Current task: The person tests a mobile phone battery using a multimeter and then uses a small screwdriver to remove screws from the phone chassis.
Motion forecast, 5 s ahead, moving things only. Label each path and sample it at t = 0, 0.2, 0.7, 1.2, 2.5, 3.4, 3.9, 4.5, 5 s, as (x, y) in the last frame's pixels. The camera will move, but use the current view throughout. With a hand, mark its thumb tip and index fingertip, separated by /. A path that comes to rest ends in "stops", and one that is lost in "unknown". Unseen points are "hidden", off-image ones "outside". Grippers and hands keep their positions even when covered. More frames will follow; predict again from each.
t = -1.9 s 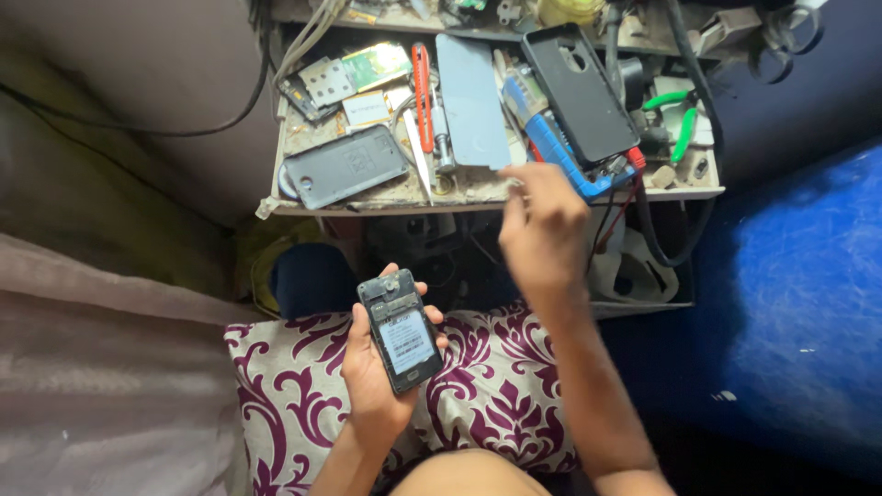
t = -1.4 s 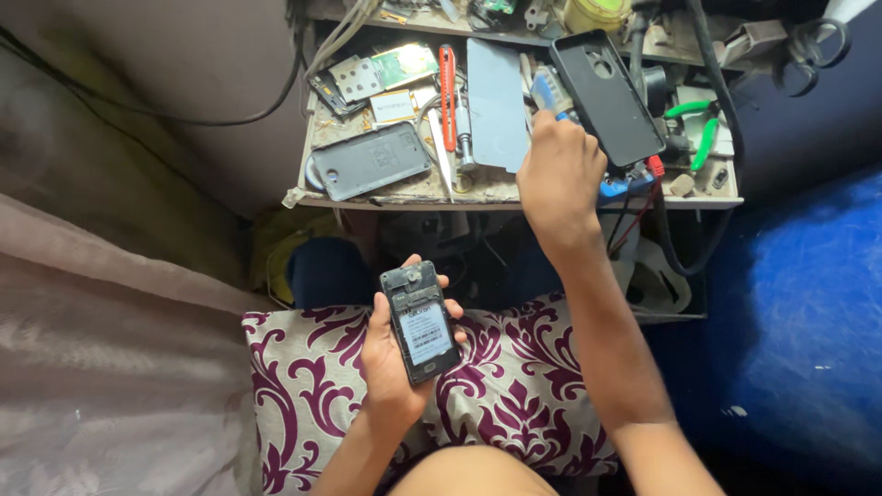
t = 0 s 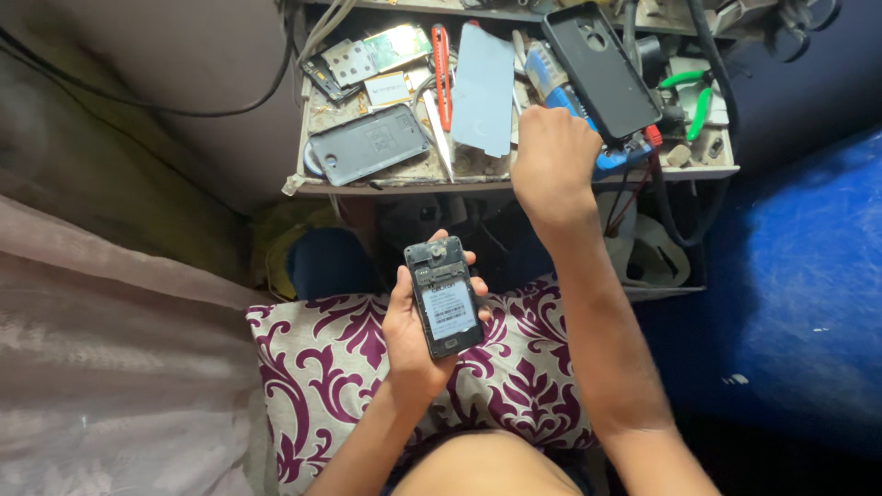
black smartphone with open back: (444, 296) (446, 296) (455, 277) (467, 290) (450, 263) (438, 306) (477, 236) (478, 112) (492, 112)
thin metal pry tool: (524, 91) (530, 114) (678, 176) (629, 205) (616, 250) (529, 136) (575, 84) stops
black phone case: (601, 73) (601, 73) (601, 73) (601, 73) (601, 73) (601, 73) (601, 73) (588, 58) outside
left hand: (398, 265)/(442, 232) (398, 264)/(443, 231) (419, 250)/(465, 220) (455, 258)/(481, 246) (424, 240)/(454, 241) (417, 283)/(428, 264) (480, 249)/(445, 181) (507, 161)/(468, 83) (522, 155)/(499, 101)
right hand: (538, 141)/(534, 139) (550, 152)/(549, 147) (567, 214)/(578, 201) (545, 216)/(545, 210) (537, 252)/(532, 247) (532, 167)/(539, 181) (652, 217)/(661, 216) (598, 113)/(620, 114) (872, 272)/(869, 280)

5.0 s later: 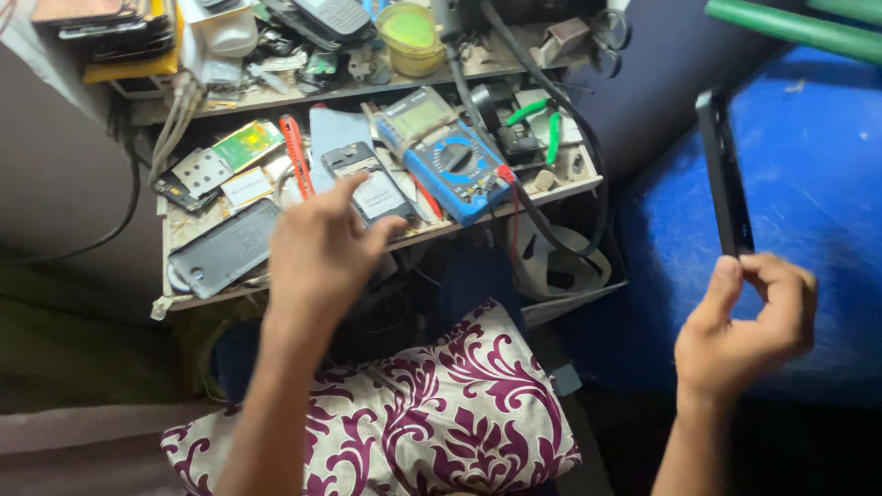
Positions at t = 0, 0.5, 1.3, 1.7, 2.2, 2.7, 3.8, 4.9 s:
black smartphone with open back: (369, 190) (390, 189) (390, 189) (390, 189) (390, 189) (390, 189) (239, 208) (248, 232)
black phone case: (725, 179) (652, 159) (568, 136) (561, 127) stops
left hand: (399, 227)/(365, 183) (465, 388)/(457, 367) (428, 390)/(419, 375) (427, 391)/(419, 375) (444, 381)/(437, 364) (451, 285)/(443, 277) (280, 251)/(256, 236) (599, 365)/(599, 363)
right hand: (731, 265)/(732, 273) (739, 278)/(741, 282) (582, 179)/(593, 179) (567, 173)/(574, 165) (513, 281)/(528, 266) (520, 286)/(521, 279) (523, 286)/(526, 289) (608, 282)/(597, 280)

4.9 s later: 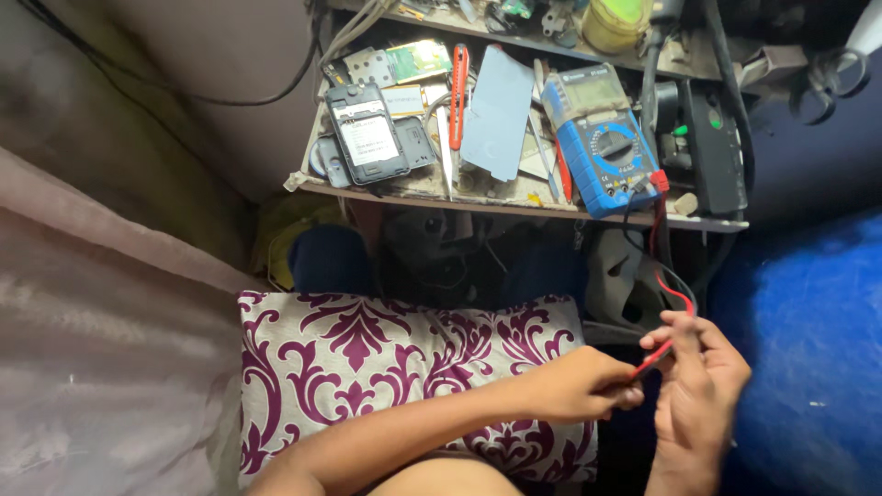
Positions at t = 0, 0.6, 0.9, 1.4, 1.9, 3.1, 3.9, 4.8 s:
red multimeter probe with lead: (657, 354) (622, 371) (660, 428) (510, 340) (515, 360) (395, 114) stops
black multimeter probe with lead: (664, 351) (647, 385) (641, 399) (475, 338) (349, 278) (275, 130) (279, 134) (283, 132)
left hand: (640, 400)/(637, 398) (616, 313)/(626, 334) (577, 333)/(554, 322) (475, 364)/(471, 329) (346, 298)/(358, 284) (309, 117)/(301, 114) (309, 118)/(302, 121) (315, 118)/(309, 122)
right hand: (680, 325)/(666, 319) (617, 414)/(605, 409) (673, 389)/(656, 373) (505, 321)/(498, 308) (538, 291)/(513, 334) (383, 112)/(394, 106) (382, 115)/(391, 111) (386, 114)/(394, 114)

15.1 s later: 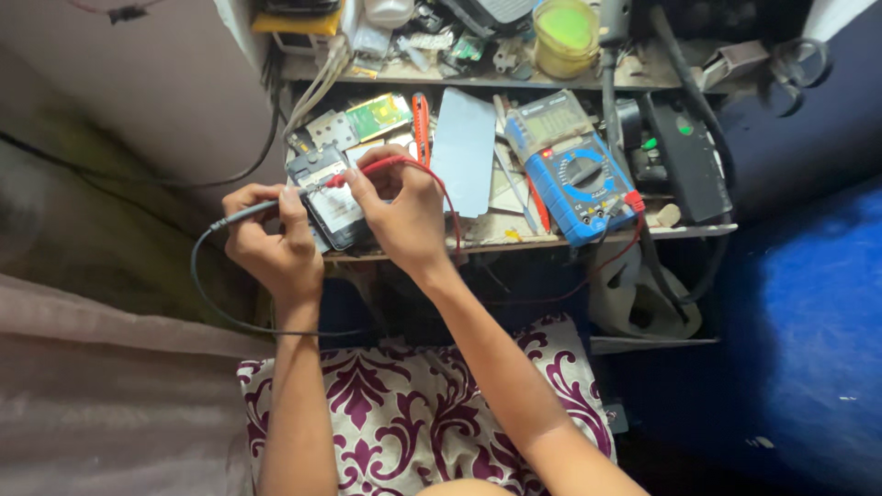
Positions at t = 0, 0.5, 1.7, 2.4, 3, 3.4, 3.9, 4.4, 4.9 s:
red multimeter probe with lead: (364, 169) (363, 170) (363, 171) (398, 172) (603, 309) (777, 436) (878, 460) hidden hidden
black multimeter probe with lead: (256, 209) (257, 208) (259, 210) (236, 255) (590, 372) (741, 442) hidden hidden hidden
left hand: (286, 187)/(278, 193) (286, 189)/(278, 194) (286, 189)/(279, 196) (278, 209)/(260, 217) (568, 346)/(589, 312) (716, 441)/(759, 413) (682, 446)/(713, 398) (338, 280)/(301, 254) (362, 210)/(302, 154)
right hand: (350, 172)/(359, 170) (347, 173)/(355, 169) (349, 174)/(358, 170) (417, 160)/(409, 150) (614, 303)/(561, 299) (801, 387)/(741, 348) (829, 491)/(842, 425) (637, 402)/(650, 393) (445, 291)/(454, 266)

